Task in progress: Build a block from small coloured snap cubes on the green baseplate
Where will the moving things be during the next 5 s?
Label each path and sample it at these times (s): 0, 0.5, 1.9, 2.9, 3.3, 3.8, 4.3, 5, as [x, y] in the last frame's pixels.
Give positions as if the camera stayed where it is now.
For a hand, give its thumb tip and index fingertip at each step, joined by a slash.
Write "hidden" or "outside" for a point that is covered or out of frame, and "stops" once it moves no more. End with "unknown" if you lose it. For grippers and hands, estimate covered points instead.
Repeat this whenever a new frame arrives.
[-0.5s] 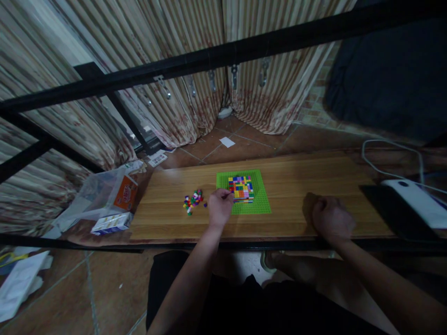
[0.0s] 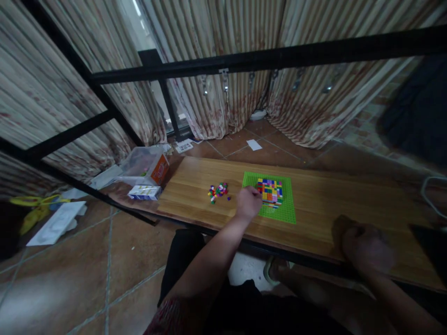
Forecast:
small green snap cube: [212, 200] [208, 202] [257, 191] [258, 189] [258, 191] hidden hidden hidden
small coloured snap cube: hidden hidden hidden hidden hidden hidden [211, 195] [226, 195]
left hand: [259, 195]/[262, 195] [211, 205]/[210, 203] [257, 194]/[260, 194] [262, 190]/[260, 190] [261, 190]/[260, 191] [237, 195]/[240, 197] [210, 199]/[215, 196] [229, 198]/[231, 197]
right hand: [356, 227]/[352, 216] [357, 226]/[360, 225] stops

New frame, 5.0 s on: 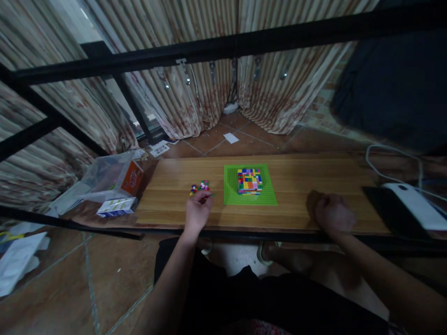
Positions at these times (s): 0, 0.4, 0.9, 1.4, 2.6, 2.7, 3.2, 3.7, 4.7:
small coloured snap cube: [208, 195] [236, 190] [238, 189] [238, 187] [237, 184] [238, 183] hidden hidden hidden
left hand: [211, 197]/[213, 196] [238, 192]/[238, 190] [240, 189]/[239, 189] [240, 189]/[240, 189] [240, 183]/[240, 187] [238, 182]/[238, 187] [264, 170]/[256, 164] [264, 173]/[257, 173] [264, 191]/[256, 189]

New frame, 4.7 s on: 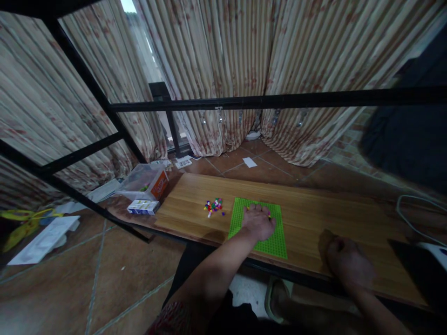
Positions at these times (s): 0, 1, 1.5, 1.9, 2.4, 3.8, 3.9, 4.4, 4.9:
small dark snap cube: hidden hidden hidden [217, 195] [236, 192] [243, 206] stops
left hand: [275, 219]/[267, 215] [208, 201]/[214, 194] [206, 201]/[210, 199] [213, 193]/[216, 201] [238, 191]/[237, 200] [240, 199]/[243, 205] stops

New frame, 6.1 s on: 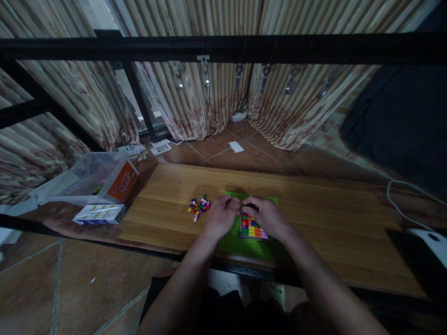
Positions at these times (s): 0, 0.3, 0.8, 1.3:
left hand: [237, 201]/[240, 206] [239, 199]/[241, 205] [243, 200]/[246, 208] [243, 205]/[251, 204]
right hand: [243, 209]/[239, 207] [247, 205]/[241, 198] [247, 202]/[243, 203] [257, 203]/[254, 204]

